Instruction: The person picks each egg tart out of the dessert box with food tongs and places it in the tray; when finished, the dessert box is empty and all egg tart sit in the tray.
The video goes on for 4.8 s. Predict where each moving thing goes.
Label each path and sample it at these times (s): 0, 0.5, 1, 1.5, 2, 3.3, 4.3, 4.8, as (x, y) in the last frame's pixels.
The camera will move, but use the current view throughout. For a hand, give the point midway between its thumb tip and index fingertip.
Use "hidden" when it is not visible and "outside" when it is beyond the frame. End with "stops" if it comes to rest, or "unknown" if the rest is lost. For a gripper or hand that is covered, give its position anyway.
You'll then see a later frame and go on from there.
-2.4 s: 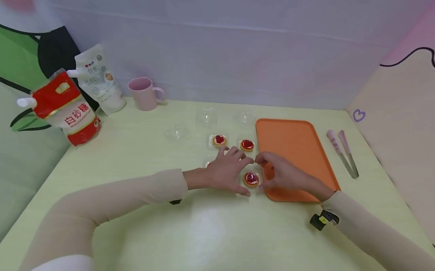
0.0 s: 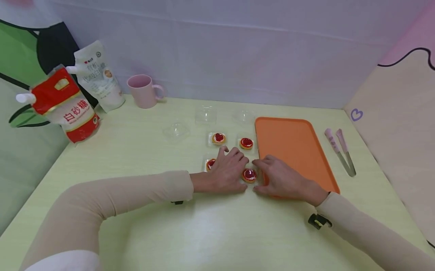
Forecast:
clear plastic dome lid: (249, 175) (249, 174) (250, 171) (252, 166) (267, 162) (262, 139) (213, 123) (179, 138)
left hand: (239, 173) (240, 173) (240, 172) (242, 170) (243, 171) (240, 128) (192, 116) (166, 134)
right hand: (246, 176) (247, 176) (248, 171) (254, 167) (260, 164) (254, 137) (210, 125) (183, 135)

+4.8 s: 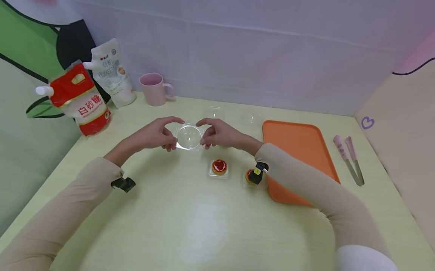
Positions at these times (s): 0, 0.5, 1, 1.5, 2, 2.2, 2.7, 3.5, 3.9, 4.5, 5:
clear plastic dome lid: (188, 136) (184, 152) (182, 154) (176, 153) stops
pink-tipped food tongs: (350, 160) (350, 160) (350, 160) (350, 160) (350, 160) (350, 160) (350, 160) (350, 160) (348, 161) (315, 139) (262, 145)
left hand: (175, 132) (169, 145) (168, 150) (166, 148) (162, 146) (161, 140) (195, 151) (212, 168) stops
right hand: (192, 134) (186, 145) (183, 149) (185, 147) (208, 133) (229, 124) (294, 111) (341, 150) (342, 151) (310, 137) (265, 150)

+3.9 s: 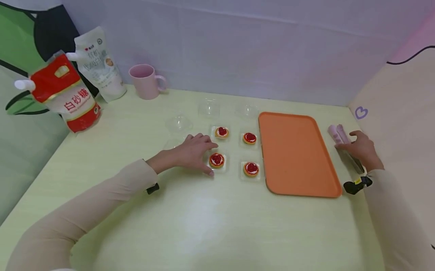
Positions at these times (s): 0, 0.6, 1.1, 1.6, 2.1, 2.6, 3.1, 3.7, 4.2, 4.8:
pink-tipped food tongs: (347, 148) (320, 127) (271, 134) (239, 151) (234, 150) (233, 150) (232, 146) (235, 146) (233, 143) (234, 141)
right hand: (337, 139) (307, 126) (264, 140) (237, 153) (231, 153) (236, 146) (226, 141) (217, 151) stops

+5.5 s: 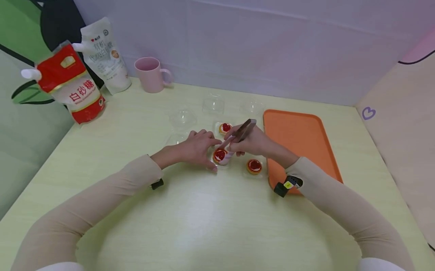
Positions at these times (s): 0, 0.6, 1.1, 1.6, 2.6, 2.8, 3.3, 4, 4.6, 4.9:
pink-tipped food tongs: (237, 138) (276, 113) (310, 107) (311, 119) (314, 120) (315, 118) (307, 113) (272, 105) (244, 108) (240, 108)
egg tart with red topping: (220, 155) (250, 128) (284, 119) (288, 130) (288, 134) stops
left hand: (214, 157) (214, 157) (214, 157) (214, 157) (214, 157) (214, 157) (214, 155) (214, 127) stops
right hand: (221, 145) (257, 117) (290, 109) (294, 119) (297, 119) (297, 117) (287, 112) (255, 107) (230, 111) (227, 113)

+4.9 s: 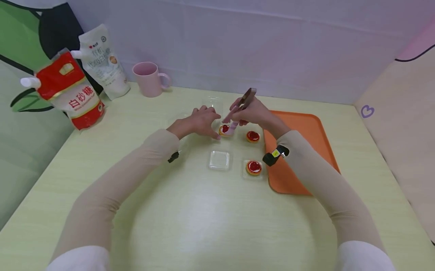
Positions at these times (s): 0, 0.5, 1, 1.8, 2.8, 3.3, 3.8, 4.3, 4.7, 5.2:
pink-tipped food tongs: (239, 110) (235, 112) (235, 113) (237, 112) (311, 106) (334, 121) (333, 125) (335, 122) (331, 118) (314, 113)
egg tart with red topping: (225, 130) (225, 130) (225, 130) (226, 129) (288, 118) (312, 131) (309, 137) stops
right hand: (225, 115) (223, 118) (222, 118) (224, 118) (292, 107) (315, 121) (314, 125) (315, 123) (308, 117) (291, 113)

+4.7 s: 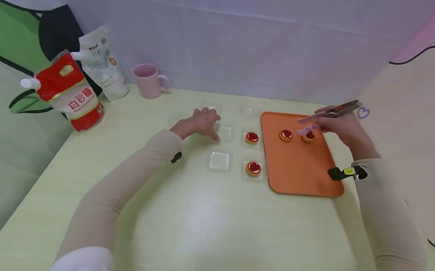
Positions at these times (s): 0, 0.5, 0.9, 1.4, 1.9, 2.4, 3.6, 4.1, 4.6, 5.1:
pink-tipped food tongs: (328, 117) (312, 112) (290, 116) (276, 121) (270, 122) (270, 123) (323, 122) (318, 135) (314, 140) (319, 135)
egg tart with red topping: (251, 138) (251, 138) (251, 138) (251, 138) (252, 137) (253, 137) (294, 132) (291, 145) (289, 150) (288, 150)
left hand: (214, 130) (219, 125) (237, 132) (244, 136) stops
right hand: (306, 117) (290, 113) (270, 118) (260, 124) (255, 125) (254, 126) (302, 122) (300, 135) (295, 139) (299, 136)

